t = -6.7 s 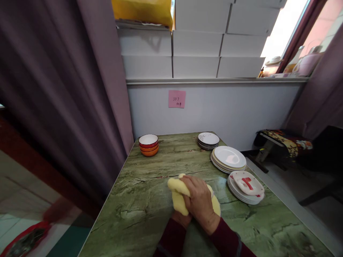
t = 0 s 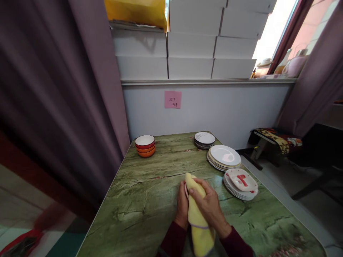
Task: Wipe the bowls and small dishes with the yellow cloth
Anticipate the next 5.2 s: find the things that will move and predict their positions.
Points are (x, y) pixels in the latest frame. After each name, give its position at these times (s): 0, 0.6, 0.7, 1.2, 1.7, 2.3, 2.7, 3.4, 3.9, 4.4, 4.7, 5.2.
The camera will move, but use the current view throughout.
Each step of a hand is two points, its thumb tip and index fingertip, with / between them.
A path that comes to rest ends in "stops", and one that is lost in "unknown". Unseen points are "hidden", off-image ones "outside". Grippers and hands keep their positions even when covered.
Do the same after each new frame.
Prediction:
yellow cloth: (198, 214) (200, 186) (192, 192) (204, 222) (201, 217) (203, 187) (194, 195) (195, 204) (191, 196) (205, 200) (192, 192) (202, 205)
small pink square dish with cat picture: (187, 191) (189, 192) (187, 195) (188, 194) (188, 192) (191, 194) (189, 192) (187, 190) (186, 188) (185, 189) (187, 200) (192, 195)
right hand: (192, 190)/(192, 181) (202, 192)/(197, 181) (197, 198)/(189, 188) (190, 207)/(188, 198) (194, 190)/(195, 181) (206, 194)/(199, 185) (197, 203)/(190, 194) (192, 198)/(190, 182) (196, 205)/(186, 193) (207, 186)/(206, 171) (195, 198)/(191, 179) (200, 185)/(202, 179)

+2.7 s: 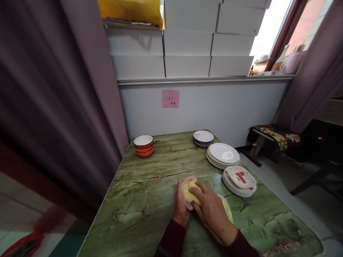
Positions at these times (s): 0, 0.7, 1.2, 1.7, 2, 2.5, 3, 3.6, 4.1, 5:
yellow cloth: (193, 194) (194, 202) (190, 195) (204, 199) (192, 191) (201, 203) (195, 198) (188, 191) (190, 194) (193, 194)
small pink square dish with cat picture: (188, 191) (187, 189) (186, 187) (185, 189) (186, 199) (191, 194) (187, 188) (183, 182) (184, 182) (189, 190)
left hand: (181, 179)/(193, 181) (182, 180)/(193, 178) (179, 180)/(187, 178) (178, 179)/(190, 178) (184, 180)/(193, 174) (192, 185)/(196, 183) unknown
right hand: (197, 202)/(189, 193) (191, 197)/(189, 181) (196, 204)/(185, 192) (206, 185)/(205, 170) (194, 197)/(190, 178) (200, 184)/(202, 177) unknown

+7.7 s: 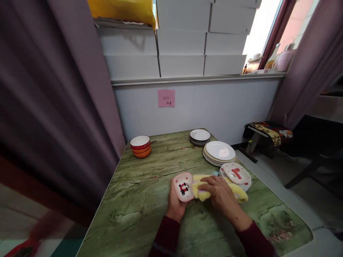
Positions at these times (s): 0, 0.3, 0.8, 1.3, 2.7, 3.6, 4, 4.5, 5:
yellow cloth: (207, 186) (200, 189) (195, 195) (213, 177) (206, 211) (198, 188) (196, 166) (193, 167) (198, 172)
small pink square dish with cat picture: (184, 187) (186, 188) (191, 189) (189, 189) (192, 188) (184, 168) (184, 176) (183, 178) (184, 174)
left hand: (175, 178)/(186, 178) (176, 177)/(191, 176) (182, 179)/(192, 179) (179, 178)/(189, 178) (197, 193)/(189, 178) (187, 170)/(187, 167) (188, 179)/(182, 170) (185, 178)/(186, 176) (188, 175)/(186, 174)
right hand: (211, 190)/(198, 188) (205, 193)/(192, 184) (197, 199)/(188, 196) (218, 185)/(212, 171) (198, 186)/(195, 185) (192, 162)/(190, 165) (195, 170)/(194, 163) (192, 174)/(192, 162) (194, 168)/(194, 161)

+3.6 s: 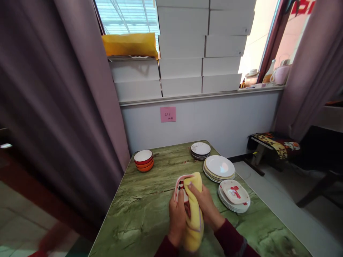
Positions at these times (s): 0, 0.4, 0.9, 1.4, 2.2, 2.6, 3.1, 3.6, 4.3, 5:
yellow cloth: (195, 209) (193, 186) (190, 187) (195, 192) (190, 205) (195, 184) (193, 182) (197, 197) (200, 194) (179, 198)
small pink square dish with cat picture: (182, 188) (182, 195) (181, 198) (182, 193) (178, 187) (183, 190) (181, 193) (179, 194) (176, 195) (176, 194)
left hand: (184, 190)/(185, 187) (186, 200)/(181, 189) (183, 198)/(184, 195) (186, 195)/(185, 193) (182, 187)/(184, 189) (185, 194)/(184, 194) (183, 191)/(184, 190) unknown
right hand: (189, 182)/(188, 185) (192, 191)/(192, 182) (189, 194)/(190, 181) (191, 188)/(192, 180) (187, 185)/(187, 184) (192, 186)/(192, 180) (188, 187)/(191, 176) (189, 186)/(190, 180) (193, 183)/(200, 172) (182, 214)/(177, 191)

